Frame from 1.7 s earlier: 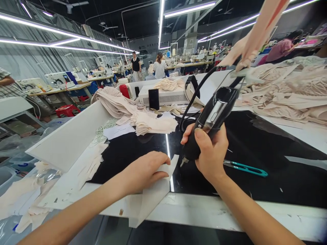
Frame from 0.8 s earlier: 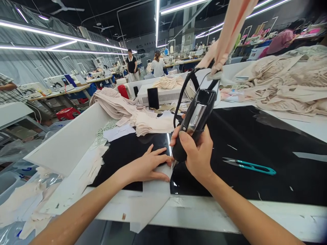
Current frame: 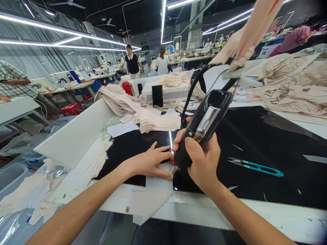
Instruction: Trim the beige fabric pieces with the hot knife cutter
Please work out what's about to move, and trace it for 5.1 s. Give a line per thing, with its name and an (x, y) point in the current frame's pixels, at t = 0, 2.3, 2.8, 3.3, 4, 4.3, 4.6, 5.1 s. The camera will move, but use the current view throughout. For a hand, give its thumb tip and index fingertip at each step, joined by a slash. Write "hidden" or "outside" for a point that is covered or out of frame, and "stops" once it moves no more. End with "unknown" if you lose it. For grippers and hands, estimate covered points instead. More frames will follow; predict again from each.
black hot knife cutter: (203, 127) hidden hidden (190, 119) (185, 112) (184, 113) (183, 114) (190, 115)
pale beige fabric piece: (154, 193) (166, 186) (164, 185) (161, 185) (157, 185) stops
left hand: (172, 180)/(177, 165) (163, 166)/(170, 166) (164, 165)/(172, 163) (164, 166)/(170, 164) (160, 164)/(167, 164) stops

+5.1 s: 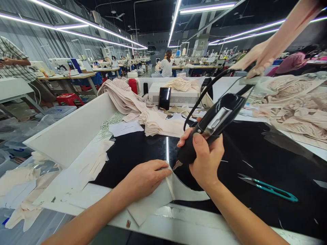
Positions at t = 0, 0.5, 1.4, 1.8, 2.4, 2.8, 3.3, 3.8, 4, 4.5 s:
black hot knife cutter: (212, 126) (224, 126) (214, 130) (232, 133) (231, 136) (225, 138) (274, 153) (279, 155) (258, 147) (244, 143)
pale beige fabric piece: (159, 195) (160, 193) (163, 193) (165, 193) (162, 184) (162, 183) (156, 180) (155, 179) (153, 179) (151, 181)
left hand: (163, 173)/(172, 174) (166, 174)/(171, 173) (169, 185)/(174, 185) (170, 185)/(173, 185) (175, 191)/(180, 192) (175, 192)/(179, 192) (182, 197)/(185, 197) (179, 200)/(185, 199) (179, 200)/(185, 198) (179, 198)/(185, 195)
right hand: (190, 132)/(196, 132) (199, 133)/(203, 133) (190, 138)/(195, 137) (204, 140)/(209, 139) (204, 144)/(207, 141) (196, 144)/(201, 144) (236, 160)/(236, 145) (241, 163)/(238, 147) (226, 155)/(225, 150) (214, 151)/(215, 142)

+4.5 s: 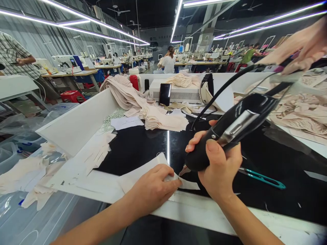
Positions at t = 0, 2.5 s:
black hot knife cutter: (231, 131) (233, 116)
pale beige fabric piece: (150, 169) outside
left hand: (175, 184)/(181, 183) (217, 225)/(194, 197)
right hand: (204, 138)/(208, 132) (242, 230)/(219, 221)

